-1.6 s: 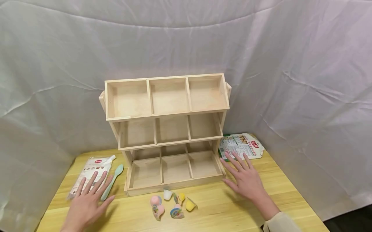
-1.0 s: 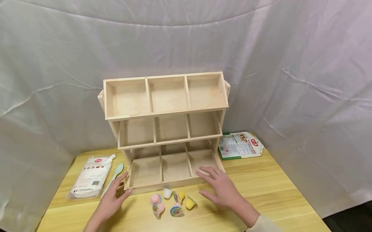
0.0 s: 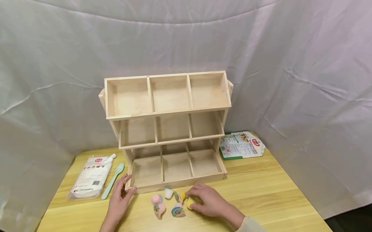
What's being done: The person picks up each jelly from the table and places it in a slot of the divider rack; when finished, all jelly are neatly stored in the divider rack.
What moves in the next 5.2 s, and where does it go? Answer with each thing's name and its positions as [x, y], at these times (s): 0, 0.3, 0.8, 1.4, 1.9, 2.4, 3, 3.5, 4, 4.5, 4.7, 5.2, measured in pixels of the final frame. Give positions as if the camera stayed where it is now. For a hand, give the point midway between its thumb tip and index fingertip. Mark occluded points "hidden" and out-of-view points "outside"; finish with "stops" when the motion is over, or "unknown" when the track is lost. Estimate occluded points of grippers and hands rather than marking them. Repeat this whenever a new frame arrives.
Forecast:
yellow jelly cup: [190, 204] [190, 203] [190, 203] [190, 203] [191, 200] [185, 190] [171, 181] [163, 173] [148, 168] [143, 168] stops
pink jelly cup: [178, 210] [178, 210] [178, 210] [178, 210] [178, 210] [178, 210] [178, 210] [178, 210] [174, 211] [170, 213] stops
right hand: [188, 201] [188, 200] [188, 200] [189, 201] [188, 197] [183, 189] [169, 179] [160, 173] [146, 169] [141, 171] stops

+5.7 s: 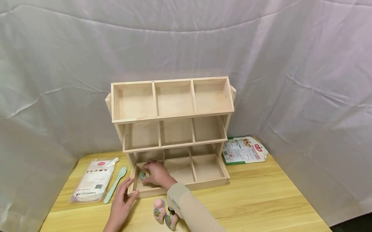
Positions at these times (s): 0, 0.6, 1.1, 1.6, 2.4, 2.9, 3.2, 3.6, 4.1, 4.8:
yellow jelly cup: [183, 202] [183, 202] [183, 202] [183, 202] [184, 201] [184, 201] [185, 200] [185, 195] [181, 190] [171, 182]
right hand: [142, 177] [142, 178] [159, 176] [177, 196] [181, 203] [180, 203] [181, 201] [181, 196] [178, 190] [169, 181]

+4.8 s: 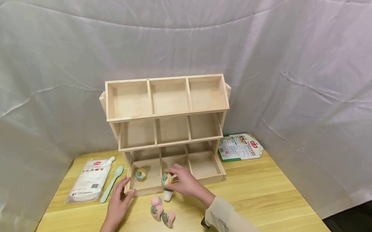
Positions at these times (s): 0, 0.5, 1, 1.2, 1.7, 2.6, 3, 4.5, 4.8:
yellow jelly cup: [167, 179] [163, 173] [161, 171] [159, 171] [156, 173] [154, 176] stops
right hand: [165, 179] [162, 174] [159, 171] [157, 171] [153, 173] [151, 176] [150, 178] [176, 166] [200, 161]

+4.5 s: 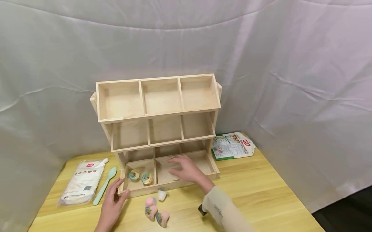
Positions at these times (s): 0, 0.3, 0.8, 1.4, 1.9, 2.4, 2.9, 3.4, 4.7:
pink jelly cup: [151, 212] [151, 212] [151, 212] [151, 212] [151, 211] [151, 211] [151, 211] [151, 210] [159, 196]
left hand: [128, 184] [128, 184] [128, 187] [144, 198] [154, 207] [157, 210] [158, 212] [157, 211] [165, 196]
right hand: [169, 166] [193, 160] [211, 158] [212, 160] stops

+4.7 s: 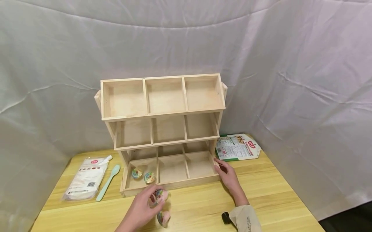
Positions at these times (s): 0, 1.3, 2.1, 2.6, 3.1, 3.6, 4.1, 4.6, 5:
pink jelly cup: [161, 195] [201, 160] [206, 161] stops
left hand: [167, 196] [207, 158] [210, 158] [210, 163] [210, 160] [210, 158] [202, 165] [169, 190] [155, 201]

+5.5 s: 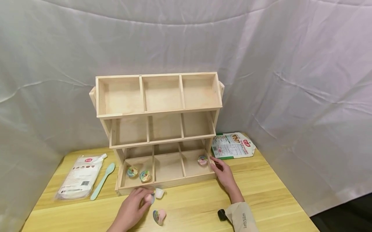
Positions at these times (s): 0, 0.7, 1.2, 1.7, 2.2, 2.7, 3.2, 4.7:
pink jelly cup: [149, 198] [148, 199] [154, 191] [157, 185] [157, 186] [161, 181] [171, 177] [191, 165]
left hand: [154, 197] [153, 197] [158, 191] [162, 183] [161, 181] [165, 179] [174, 176] [194, 164]

